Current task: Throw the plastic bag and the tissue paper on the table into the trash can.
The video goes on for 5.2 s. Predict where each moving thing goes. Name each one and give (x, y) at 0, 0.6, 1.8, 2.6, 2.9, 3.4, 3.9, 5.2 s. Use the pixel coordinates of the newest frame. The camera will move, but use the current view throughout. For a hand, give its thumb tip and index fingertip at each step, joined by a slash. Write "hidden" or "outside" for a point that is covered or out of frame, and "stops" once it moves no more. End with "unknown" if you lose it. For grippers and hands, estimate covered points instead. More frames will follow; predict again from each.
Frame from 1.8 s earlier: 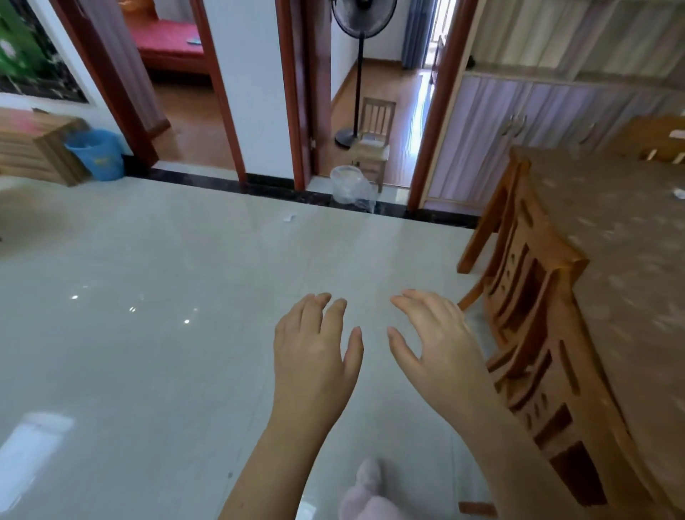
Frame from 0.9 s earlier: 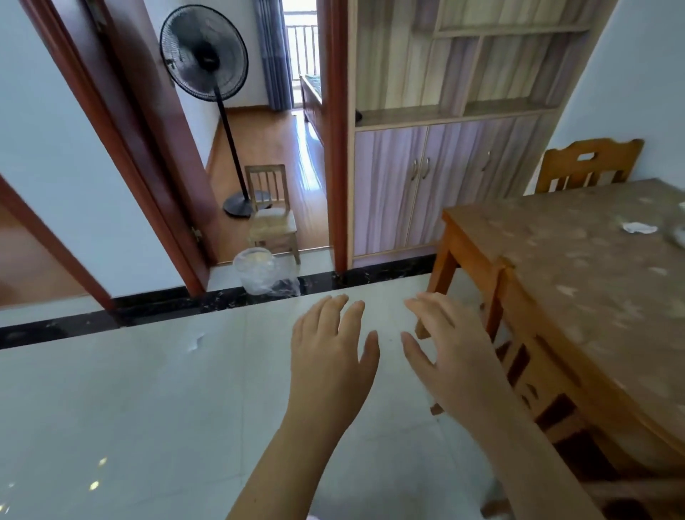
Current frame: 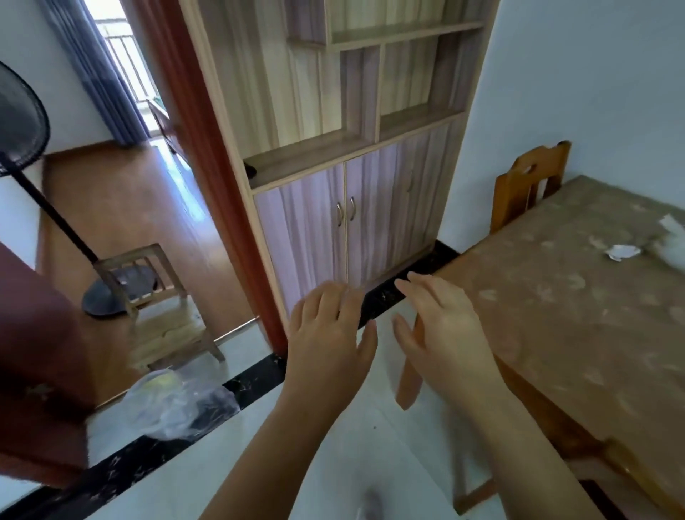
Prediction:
translucent white plastic bag: (672, 248) (672, 248) (672, 248) (672, 248) (672, 248) outside (680, 270) (616, 219)
crumpled white tissue paper: (622, 252) (622, 252) (622, 252) (622, 252) (622, 252) (625, 250) (619, 256) (584, 243)
left hand: (367, 321)/(355, 297) (372, 187)/(370, 174) (510, 139)/(519, 130) (633, 170)/(649, 166) (673, 194)/outside outside (673, 254)/outside (612, 206)/(621, 201)
right hand: (400, 320)/(404, 290) (392, 190)/(399, 174) (521, 145)/(538, 137) (628, 190)/(651, 190) (631, 221)/(650, 224) (627, 240)/(648, 246) (616, 245)/(638, 250) (598, 238)/(603, 232)

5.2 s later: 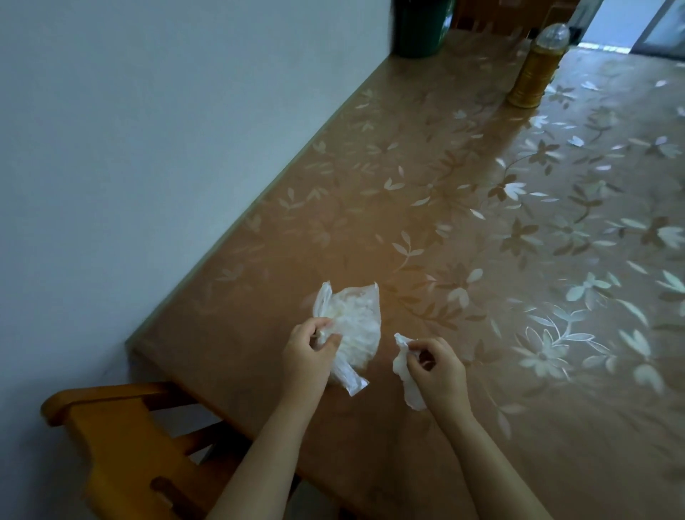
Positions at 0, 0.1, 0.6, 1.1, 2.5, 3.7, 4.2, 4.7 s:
translucent white plastic bag: (351, 324) (354, 331) (457, 399) outside outside outside outside outside
crumpled white tissue paper: (408, 371) (413, 377) (541, 459) outside outside outside outside outside
left hand: (337, 331)/(336, 320) (340, 342)/(338, 330) (448, 419)/(445, 396) outside outside outside outside outside
right hand: (407, 354)/(406, 350) (413, 358)/(414, 355) (557, 454)/(570, 463) outside outside outside outside outside

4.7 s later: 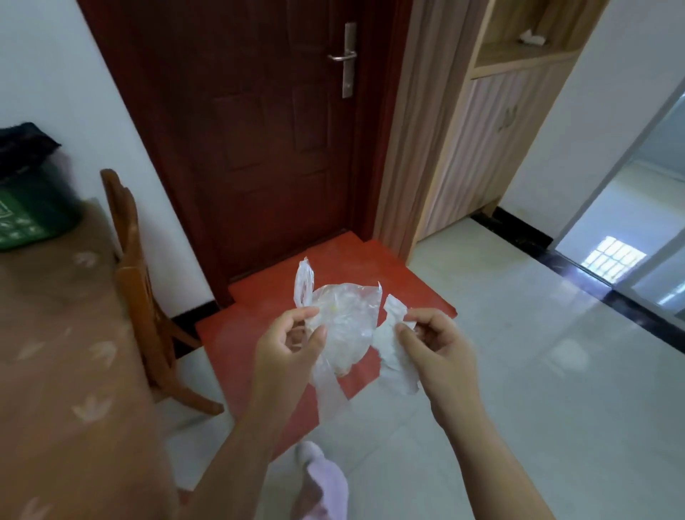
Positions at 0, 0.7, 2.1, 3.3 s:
translucent white plastic bag: (342, 323) (247, 168) outside outside
crumpled white tissue paper: (394, 346) (280, 174) (37, 107) outside
left hand: (323, 327)/(322, 309) (237, 168)/(231, 156) outside outside
right hand: (398, 329)/(399, 324) (280, 166)/(276, 155) (27, 99)/(22, 92) outside

